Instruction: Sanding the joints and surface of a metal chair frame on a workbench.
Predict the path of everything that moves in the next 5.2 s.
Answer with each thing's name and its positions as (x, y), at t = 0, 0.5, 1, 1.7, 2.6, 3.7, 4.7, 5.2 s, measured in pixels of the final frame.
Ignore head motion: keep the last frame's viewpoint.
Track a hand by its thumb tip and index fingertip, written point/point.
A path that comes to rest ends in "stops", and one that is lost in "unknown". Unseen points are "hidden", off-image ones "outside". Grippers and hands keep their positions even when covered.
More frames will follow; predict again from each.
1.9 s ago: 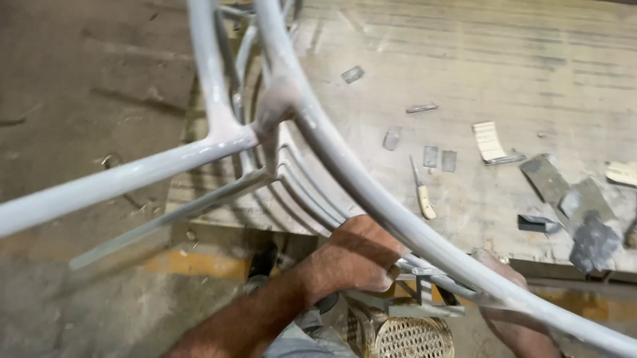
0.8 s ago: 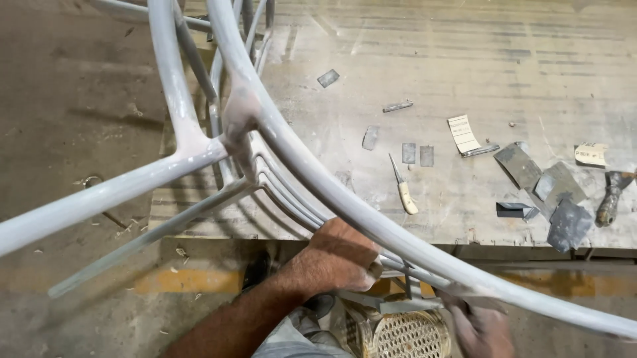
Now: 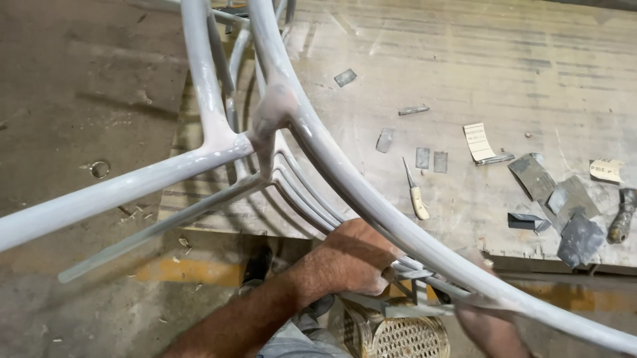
grey metal chair frame: (336, 179) (340, 170) (339, 177) (320, 195) (317, 252) (344, 251) (315, 233) (312, 228)
rolled sandpaper strip: hidden hidden (470, 305) (479, 347) (369, 357) (421, 328) outside outside
left hand: (380, 276)/(372, 269) (376, 273)/(371, 268) (372, 278)/(363, 272) (356, 303)/(372, 297) outside/(446, 355) (422, 342)/(406, 289) (410, 348)/(412, 305) (409, 345)/(395, 298)
right hand: (465, 278)/(459, 268) (485, 284)/(479, 282) (460, 290)/(465, 287) (464, 329)/(462, 324) outside (412, 346)/(408, 330) outside outside/(449, 354)

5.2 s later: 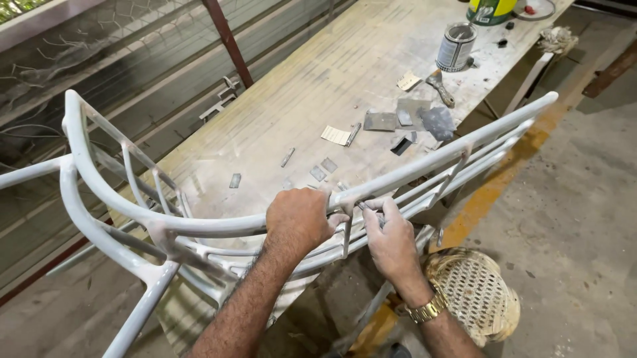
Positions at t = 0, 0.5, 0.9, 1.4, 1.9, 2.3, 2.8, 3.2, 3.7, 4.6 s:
grey metal chair frame: (239, 227) (241, 228) (243, 223) (241, 226) (246, 223) (254, 223) (249, 227) (247, 227) (237, 219) (232, 216)
rolled sandpaper strip: (365, 209) (361, 217) (364, 214) (361, 217) (357, 212) (364, 218) (380, 245) (366, 222) (364, 215) (360, 207)
left hand: (345, 222)/(319, 213) (333, 225)/(322, 210) (334, 220)/(321, 206) (333, 224)/(317, 209) (332, 222)/(317, 207) (334, 222)/(321, 213) (329, 230)/(317, 221) (332, 228)/(322, 216) (324, 218)/(310, 211) (323, 217)/(314, 203)
right hand: (369, 210)/(370, 205) (366, 226)/(366, 232) (374, 222)/(375, 221) (367, 225)/(367, 228) (368, 222)/(373, 224) (365, 228)/(374, 230) (393, 259)/(391, 254) (379, 232)/(374, 228) (373, 217)/(366, 219) (374, 216)/(365, 218)

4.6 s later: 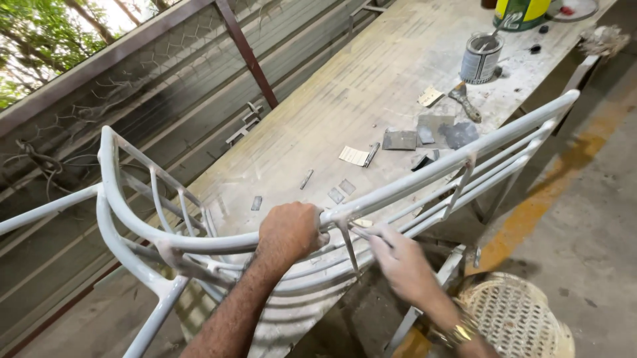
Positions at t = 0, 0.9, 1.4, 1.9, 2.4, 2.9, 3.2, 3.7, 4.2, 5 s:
rolled sandpaper strip: (360, 231) (354, 232) (348, 235) (349, 233) (349, 235) (349, 230) (349, 232) (347, 236) (351, 235) (369, 237)
right hand: (373, 240)/(367, 241) (360, 239)/(359, 232) (357, 236)/(358, 233) (356, 236)/(357, 230) (356, 236)/(357, 233) (355, 234)/(354, 231) (356, 231)/(355, 229) (354, 247)/(354, 243) (362, 240)/(358, 240) (338, 222)/(344, 221)

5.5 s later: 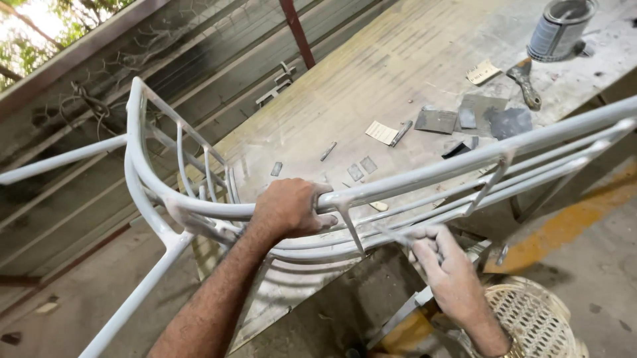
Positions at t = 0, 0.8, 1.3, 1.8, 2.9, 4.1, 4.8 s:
grey metal chair frame: (239, 212) (254, 210) (250, 212) (248, 211) (248, 211) (253, 214) (254, 212)
rolled sandpaper strip: (392, 235) (369, 220) (353, 218) (351, 218) (353, 217) (350, 209) (362, 224)
left hand: (330, 224)/(326, 208) (343, 222)/(329, 210) (332, 218)/(328, 212) (336, 217)/(334, 208) (334, 218)/(331, 206) (330, 216)/(327, 199) (330, 211)/(329, 198)
right hand: (421, 241)/(419, 238) (375, 229)/(372, 221) (356, 225)/(357, 220) (358, 219)/(354, 218) (359, 221)/(355, 224) (347, 215)/(354, 217) (370, 233)/(371, 230)

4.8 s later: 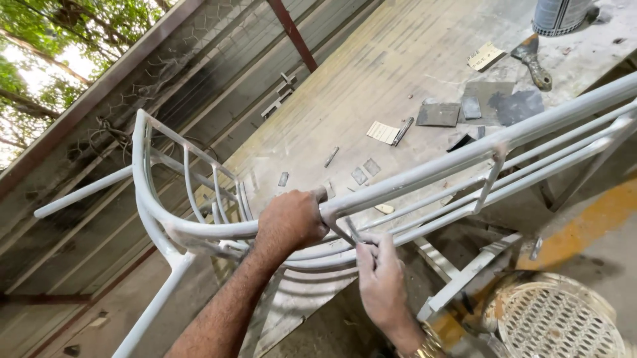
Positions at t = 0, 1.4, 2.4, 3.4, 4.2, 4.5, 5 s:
rolled sandpaper strip: (354, 234) (347, 233) (346, 232) (344, 232) (338, 229) stops
left hand: (321, 223)/(319, 209) (329, 241)/(327, 215) (330, 207)/(325, 216) (330, 207)/(319, 217) (324, 190)/(314, 212) stops
right hand: (362, 243)/(365, 239) (352, 247)/(354, 247) (354, 229)/(354, 233) (351, 231)/(355, 233) (343, 230)/(349, 239) (340, 223)/(344, 228) (337, 234)/(347, 234)

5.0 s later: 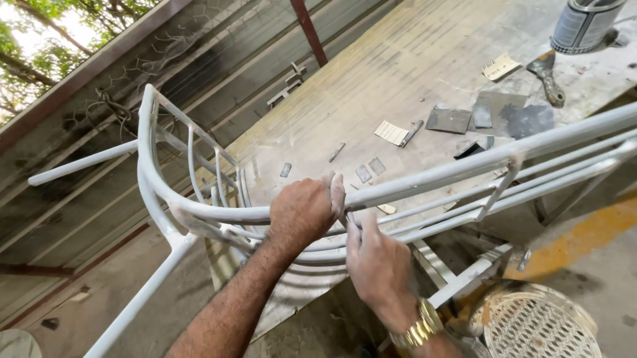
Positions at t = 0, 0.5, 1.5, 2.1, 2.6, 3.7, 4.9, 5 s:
grey metal chair frame: (249, 215) (248, 212) (249, 217) (233, 225) (233, 226) (217, 231) (232, 228) (241, 229)
rolled sandpaper strip: (352, 219) (352, 224) (413, 286) (369, 239) (352, 227) (354, 223) (370, 243) (371, 240)
left hand: (339, 180)/(326, 195) (337, 180)/(326, 194) (346, 218)/(325, 210) (329, 232)/(330, 214) (332, 228)/(335, 213) (350, 204)/(341, 223) (346, 201)/(339, 218) (350, 203)/(343, 216)
right hand: (351, 228)/(360, 229) (355, 237)/(362, 236) (421, 300)/(421, 303) (369, 251)/(368, 245) (357, 240)/(361, 236) (364, 231)/(364, 228) (376, 250)/(379, 245) (373, 246)/(376, 242)

